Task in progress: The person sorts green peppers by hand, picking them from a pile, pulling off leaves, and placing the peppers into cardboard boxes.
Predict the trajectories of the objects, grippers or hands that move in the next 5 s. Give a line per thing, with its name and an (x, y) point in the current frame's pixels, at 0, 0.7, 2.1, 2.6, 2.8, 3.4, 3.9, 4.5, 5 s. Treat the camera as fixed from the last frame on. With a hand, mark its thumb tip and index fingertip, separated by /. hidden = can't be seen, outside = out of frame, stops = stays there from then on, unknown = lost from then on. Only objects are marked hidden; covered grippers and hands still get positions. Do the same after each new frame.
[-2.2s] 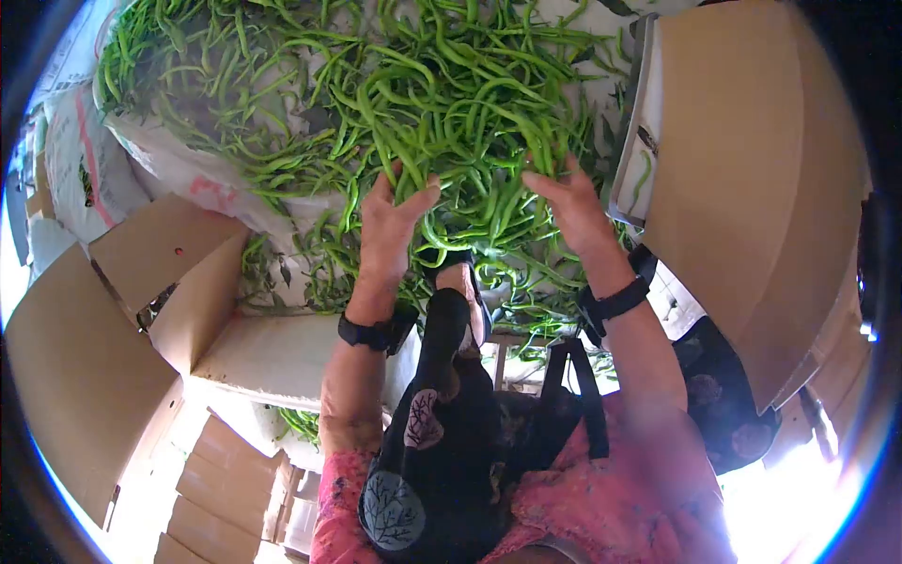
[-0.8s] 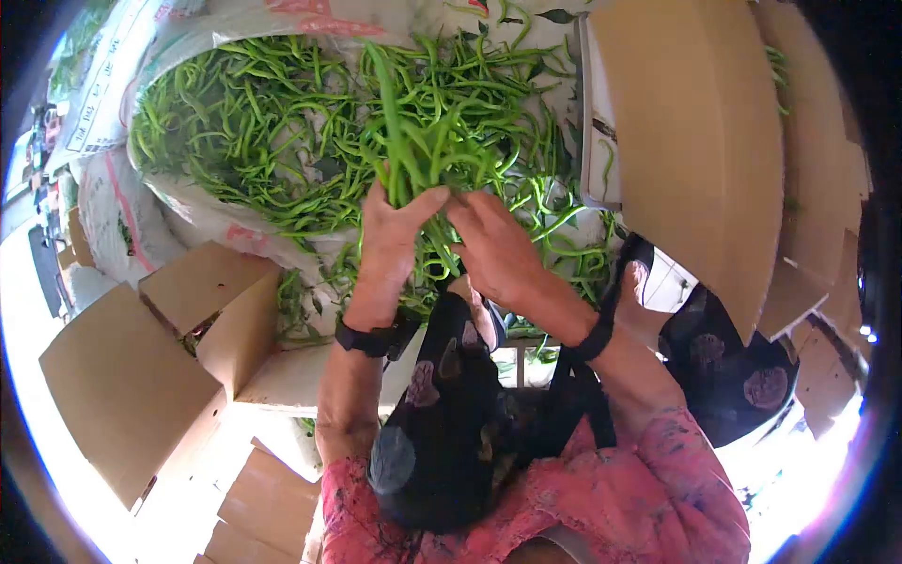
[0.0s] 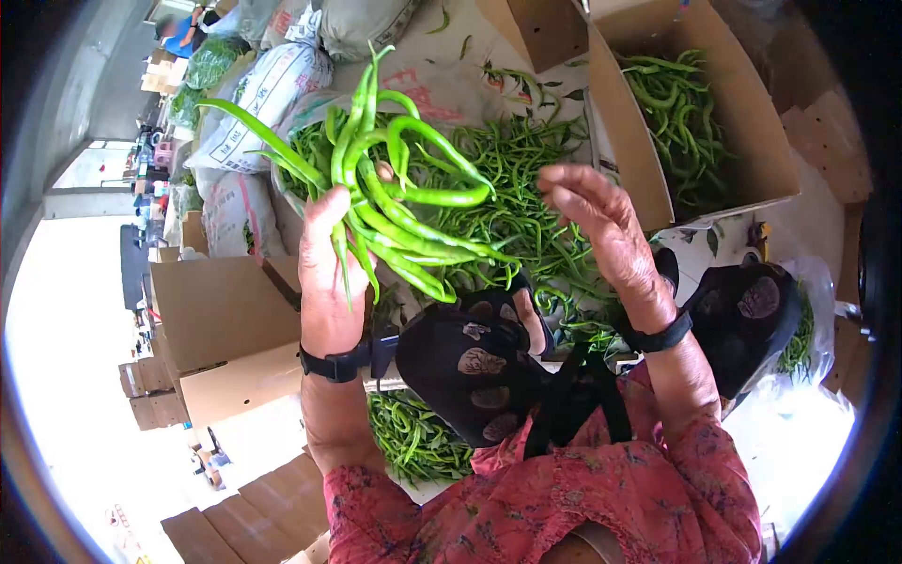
bunch of green peppers: (388, 190) (483, 278) (531, 270) (543, 297) (496, 278) (481, 260) (532, 236) (535, 276) (548, 287)
small bunch of green peppers: hidden hidden hidden hidden (598, 286) (609, 278) (602, 309) (656, 309) (731, 201)
left hand: (332, 191)/(360, 151) (448, 264)/(472, 227) (531, 278)/(515, 235) (510, 267)/(506, 234) (512, 277)/(505, 244) (505, 262)/(492, 214) (566, 256)/(551, 224) (548, 273)/(552, 251) (576, 284)/(585, 238)
right hand: (562, 198)/(546, 181) (570, 324)/(566, 238) (535, 341)/(560, 267) (618, 310)/(581, 270) (608, 325)/(577, 276) (602, 316)/(588, 278) (595, 352)/(588, 310) (650, 302)/(645, 272) (710, 226)/(712, 206)

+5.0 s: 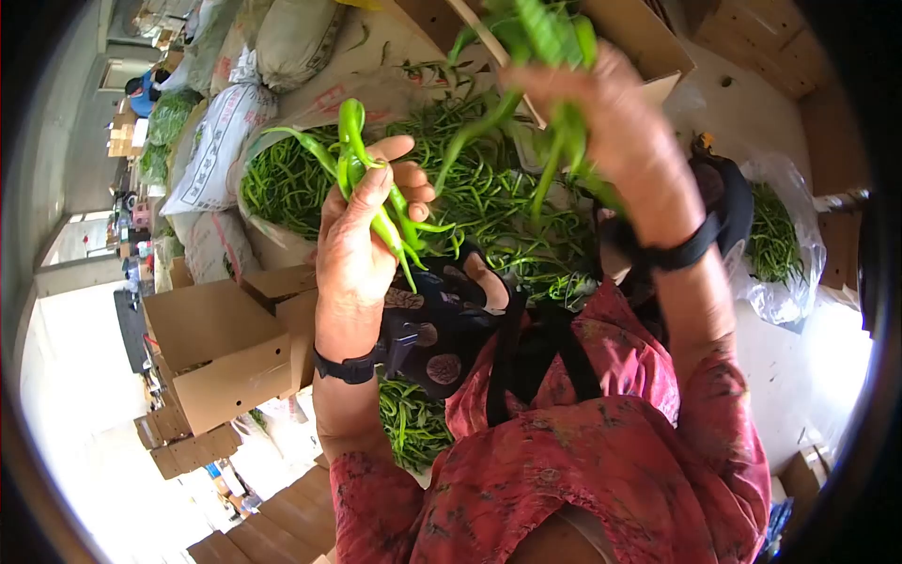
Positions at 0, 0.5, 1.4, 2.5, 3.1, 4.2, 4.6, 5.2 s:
bunch of green peppers: (366, 183) (384, 172) (478, 174) hidden hidden hidden hidden hidden
small bunch of green peppers: (547, 70) (546, 50) (546, 50) hidden hidden hidden hidden hidden
left hand: (376, 170)/(400, 144) (364, 153)/(395, 119) (459, 176)/(484, 166) (380, 211)/(388, 208) (502, 213)/(506, 197) (466, 214)/(468, 201) (364, 191)/(361, 189) (412, 181)/(377, 173)
right hand: (516, 95)/(520, 81) (471, 171)/(476, 124) (465, 198)/(458, 200) (534, 188)/(532, 182) (549, 226)/(546, 219) (535, 256)/(525, 242) (471, 189)/(474, 186) (466, 124)/(472, 116)

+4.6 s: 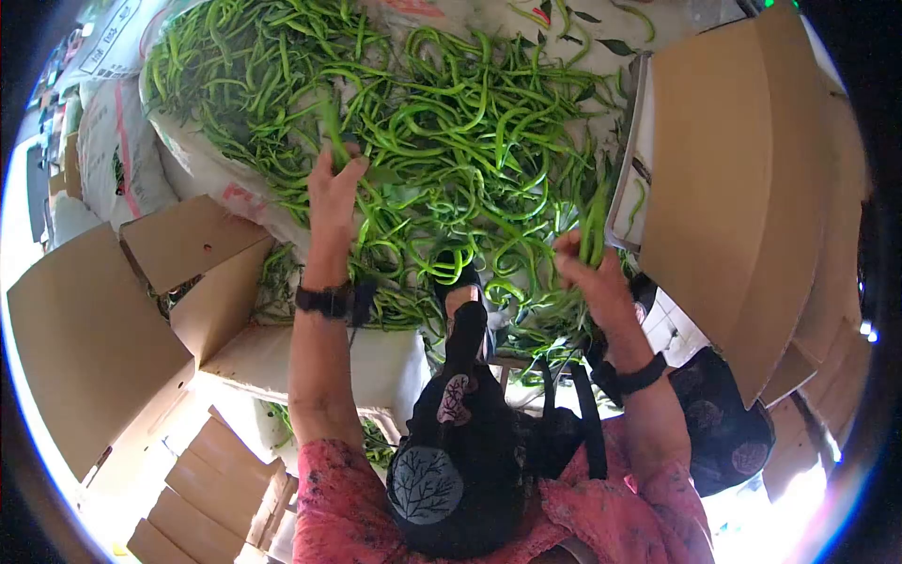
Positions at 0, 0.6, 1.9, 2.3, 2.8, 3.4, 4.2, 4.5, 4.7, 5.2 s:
large bunch of green peppers: (465, 127) (480, 114) (492, 154) (488, 185) (491, 181) (498, 175) hidden hidden hidden hidden
green pepper with leaf: hidden hidden hidden hidden hidden hidden (573, 225) (641, 401) (620, 510) outside
left hand: (354, 157)/(347, 144) (431, 147)/(377, 108) (442, 169)/(436, 109) (436, 205)/(435, 161) (469, 212)/(436, 170) (438, 184)/(428, 129) (506, 217)/(539, 176) (486, 446)/(508, 426) (471, 536)/(474, 511) outside
right hand: (556, 268)/(554, 253) (567, 118)/(571, 104) (582, 195)/(576, 143) (550, 204)/(537, 172) (526, 205)/(542, 172) (538, 236)/(542, 204) (572, 268)/(593, 196) (684, 433)/(602, 410) (640, 537)/(609, 511) outside

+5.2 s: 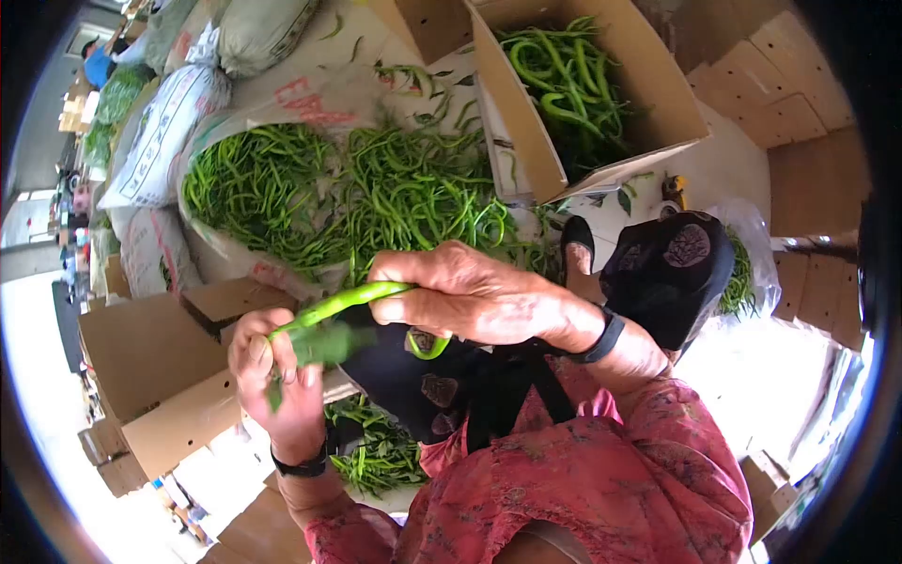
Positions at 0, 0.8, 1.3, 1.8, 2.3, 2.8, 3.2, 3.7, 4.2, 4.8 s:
green pepper with leaf: (350, 298) (289, 369) (345, 376) hidden hidden hidden hidden hidden hidden hidden
bunch of green peppers: hidden hidden hidden hidden (377, 198) (303, 228) (341, 209) (353, 205) (405, 185) (351, 173)
bunch of long green peppers: hidden hidden hidden hidden hidden (467, 180) (467, 171) (445, 164) (427, 167) (391, 133)
left hand: (255, 339)/(275, 330) (254, 408)/(264, 382) (392, 394)/(381, 378) (332, 402)/(326, 391) (390, 194)/(375, 192) (312, 219)/(313, 220) (351, 206)/(348, 205) (358, 195)/(361, 194) (415, 185)/(401, 185) (365, 174)/(367, 164)
right hand: (381, 312)/(392, 314) (610, 235)/(574, 236) (352, 389)/(325, 378) (467, 225)/(459, 226) (455, 215)/(476, 211) (455, 190)/(465, 193) (456, 187)/(455, 167) (431, 174)/(445, 175) (417, 184)/(426, 182) (384, 153)/(376, 144)

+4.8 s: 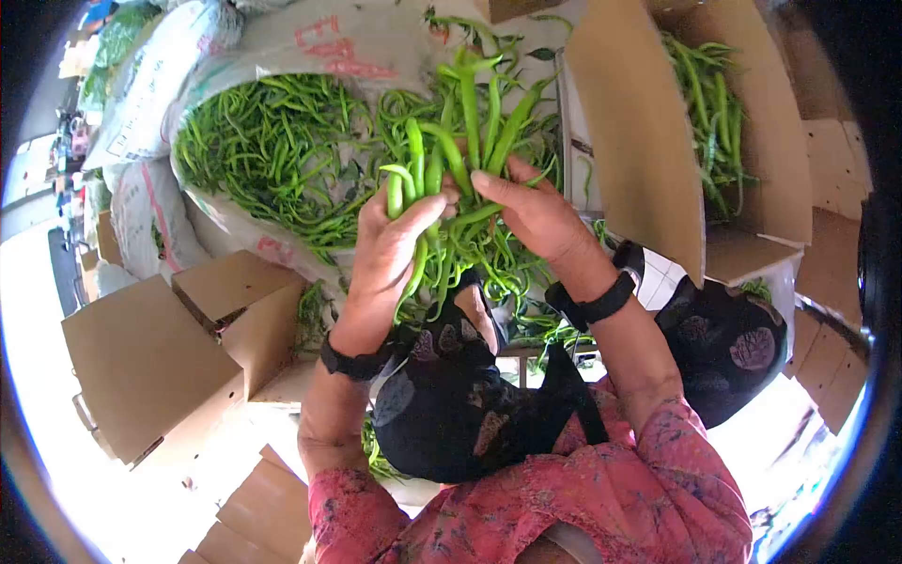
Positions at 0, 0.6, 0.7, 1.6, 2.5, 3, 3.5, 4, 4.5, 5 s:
bunch of green peppers: (417, 190) (338, 416) (320, 448) (285, 558) (312, 528) outside outside (526, 558) (611, 447) (747, 395)
bunch of long green peppers: (486, 141) (670, 341) (670, 329) (656, 430) (677, 459) (650, 521) (669, 451) (664, 429) (695, 393) (624, 344)
left hand: (441, 199)/(440, 177) (355, 421)/(386, 350) (323, 448)/(360, 394) outside/(290, 541) (329, 529)/(325, 517) outside outside outside/(549, 525) (652, 436)/(645, 410) (758, 405)/(733, 384)
right hand: (476, 175)/(456, 148) (727, 338)/(656, 284) (730, 308)/(676, 281) (708, 427)/(652, 407) (695, 468)/(666, 436) (601, 562)/(576, 531) (655, 476)/(628, 449) (680, 426)/(655, 400) (685, 399)/(663, 392) (606, 381)/(618, 354)

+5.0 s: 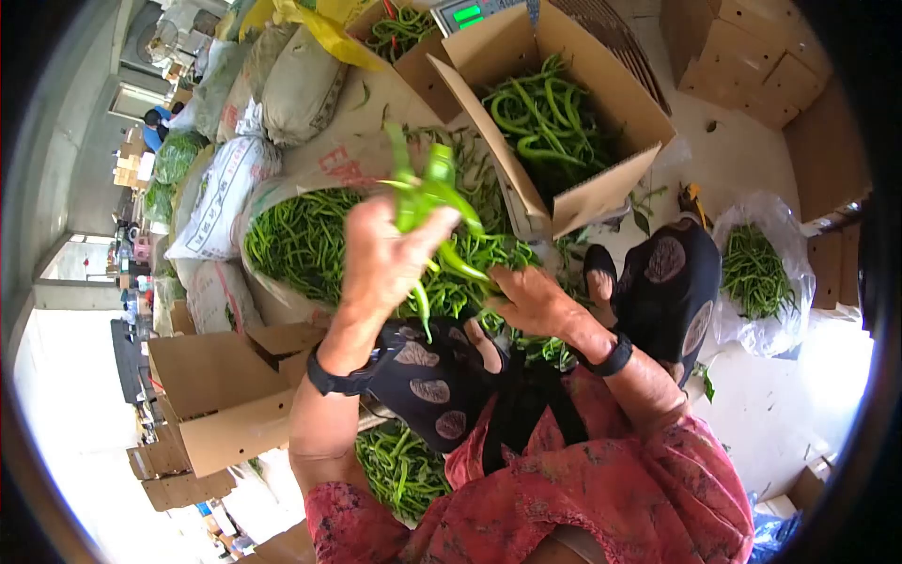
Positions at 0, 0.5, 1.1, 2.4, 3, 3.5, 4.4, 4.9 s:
bunch of green peppers: (427, 204) (295, 46) (440, 259) (482, 327) (464, 316) (459, 310) (454, 323) (412, 353)
bunch of long green peppers: (496, 275) (507, 240) (487, 241) hidden hidden hidden hidden (487, 274)
curved green pepper: hidden hidden hidden (478, 239) (553, 188) hidden hidden hidden
left hand: (451, 209)/(437, 210) (312, 20)/(302, 24) (474, 257)/(443, 209) (501, 321)/(498, 286) (488, 335)/(481, 284) (472, 312)/(453, 271) (453, 315)/(459, 297) (416, 328)/(416, 305)
right hand: (490, 303)/(501, 287) (509, 227)/(486, 243) (478, 230)/(459, 226) (486, 180)/(469, 192) (567, 152)/(547, 130) (484, 309)/(471, 283) (476, 333)/(465, 315) (468, 293)/(456, 283)

